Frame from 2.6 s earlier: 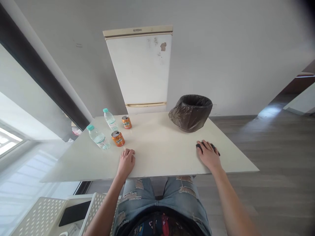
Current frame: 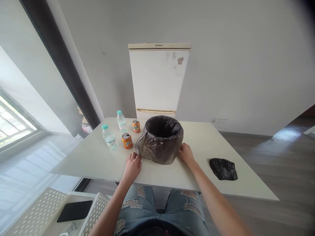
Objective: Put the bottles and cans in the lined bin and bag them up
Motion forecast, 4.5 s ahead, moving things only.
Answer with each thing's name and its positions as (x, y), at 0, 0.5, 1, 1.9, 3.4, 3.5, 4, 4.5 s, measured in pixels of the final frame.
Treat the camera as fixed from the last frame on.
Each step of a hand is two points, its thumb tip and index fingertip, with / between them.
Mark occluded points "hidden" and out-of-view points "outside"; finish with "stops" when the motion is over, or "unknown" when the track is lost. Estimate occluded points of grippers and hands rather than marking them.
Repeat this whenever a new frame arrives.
clear water bottle with teal cap: (110, 138) (110, 138) (110, 138) (130, 103) (174, 130) stops
left hand: (138, 160)/(141, 160) (135, 161)/(140, 162) (111, 133)/(100, 125) (133, 101)/(118, 89) (169, 133)/(171, 135) (169, 131)/(171, 133) (121, 114)/(116, 110) (122, 117)/(121, 110)

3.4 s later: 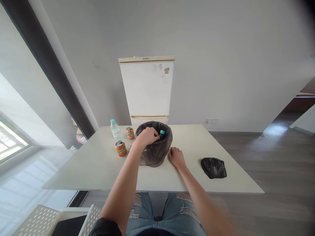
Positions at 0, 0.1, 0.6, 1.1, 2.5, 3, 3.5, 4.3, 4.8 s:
clear water bottle with teal cap: (116, 130) (116, 130) (116, 130) (117, 130) (151, 135) (154, 135) stops
orange soda can: (121, 149) (121, 149) (121, 149) (121, 149) (121, 149) (121, 149) (121, 149) (111, 127) (152, 134)
left hand: (158, 137)/(160, 140) (158, 136)/(160, 138) (114, 124)/(109, 120) (115, 126)/(114, 119) (151, 132)/(154, 127) (153, 133)/(157, 129) (120, 124)/(120, 122) (117, 126)/(109, 121) (154, 132)/(150, 127)

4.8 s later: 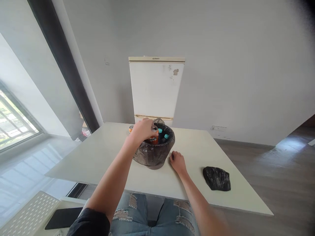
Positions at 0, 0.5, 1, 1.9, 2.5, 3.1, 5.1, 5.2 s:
orange soda can: (131, 129) (131, 129) (131, 129) (133, 132) (139, 112) (153, 134) (145, 134) (145, 134)
left hand: (156, 134)/(153, 128) (149, 143)/(152, 140) unknown
right hand: (172, 156)/(172, 158) (173, 156)/(172, 158) (173, 156)/(172, 158) (172, 156)/(172, 158) (173, 156)/(172, 158) (173, 156)/(173, 158) (174, 144)/(175, 145) (177, 144)/(178, 144)

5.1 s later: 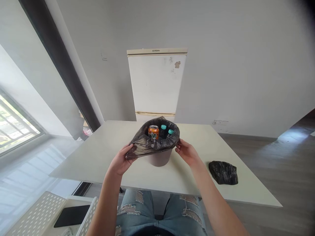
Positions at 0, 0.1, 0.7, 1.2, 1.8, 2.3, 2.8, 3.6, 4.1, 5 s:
black bin liner: (155, 140) (155, 141) (158, 135) (160, 136) (162, 130) (159, 132) (161, 132) stops
left hand: (133, 145)/(133, 144) (132, 145)/(132, 143) (118, 134)/(116, 136) (135, 128)/(136, 130) (136, 114)/(135, 115) (118, 126)/(126, 125) (142, 125)/(141, 122) (145, 122)/(146, 118) (144, 110)/(145, 115) (158, 127)/(164, 123)
right hand: (179, 140)/(180, 141) (182, 139)/(183, 139) (196, 128)/(195, 129) (174, 121)/(176, 122) (181, 106)/(182, 112) (195, 117)/(192, 122) (191, 119)/(190, 119) (187, 122)/(183, 121) (181, 109)/(181, 113) (160, 127)/(162, 122)

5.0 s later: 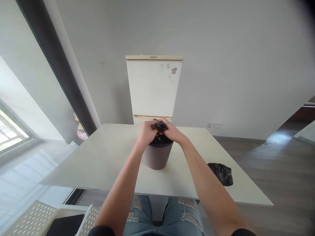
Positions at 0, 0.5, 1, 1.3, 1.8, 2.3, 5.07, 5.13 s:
black bin liner: (159, 132) (156, 131) (154, 131) (157, 134) (156, 133) (158, 134) (224, 158) (220, 160)
spare black plastic bag: (221, 174) (221, 174) (221, 174) (221, 174) (221, 174) (221, 174) (198, 175) (191, 172)
left hand: (158, 130)/(163, 127) (153, 127)/(156, 127) (157, 129)/(155, 131) (159, 132)/(157, 135) (153, 121)/(152, 119) (143, 127)/(142, 123) (190, 179)/(193, 176) (181, 176)/(184, 173)
right hand: (159, 130)/(161, 125) (161, 132)/(156, 129) (161, 133)/(156, 125) (161, 131)/(159, 132) (162, 124)/(163, 131) (174, 132)/(176, 139) (250, 167)/(252, 171) (246, 167)/(246, 170)

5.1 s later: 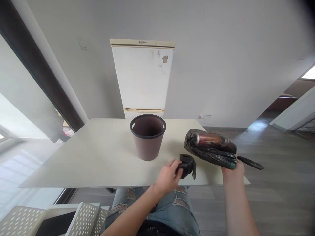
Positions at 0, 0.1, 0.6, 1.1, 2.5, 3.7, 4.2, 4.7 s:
black bin liner: (212, 148) (207, 150) (196, 154) (197, 157) stops
spare black plastic bag: (187, 167) (178, 165) (145, 169) (150, 171) (138, 193) (110, 229) (149, 223) (143, 215)
left hand: (180, 170)/(183, 166) (171, 167)/(174, 164) (142, 169)/(144, 169) (146, 169)/(148, 168) (111, 157)/(116, 165) (109, 158)/(102, 151) (138, 203)/(151, 189) (129, 189)/(131, 180)
right hand: (233, 154)/(234, 157) (230, 154)/(230, 157) (215, 155)/(216, 154) (224, 161)/(235, 161) (193, 174)/(204, 167) (157, 191)/(156, 199) (170, 171)/(168, 175) (171, 190)/(171, 182)

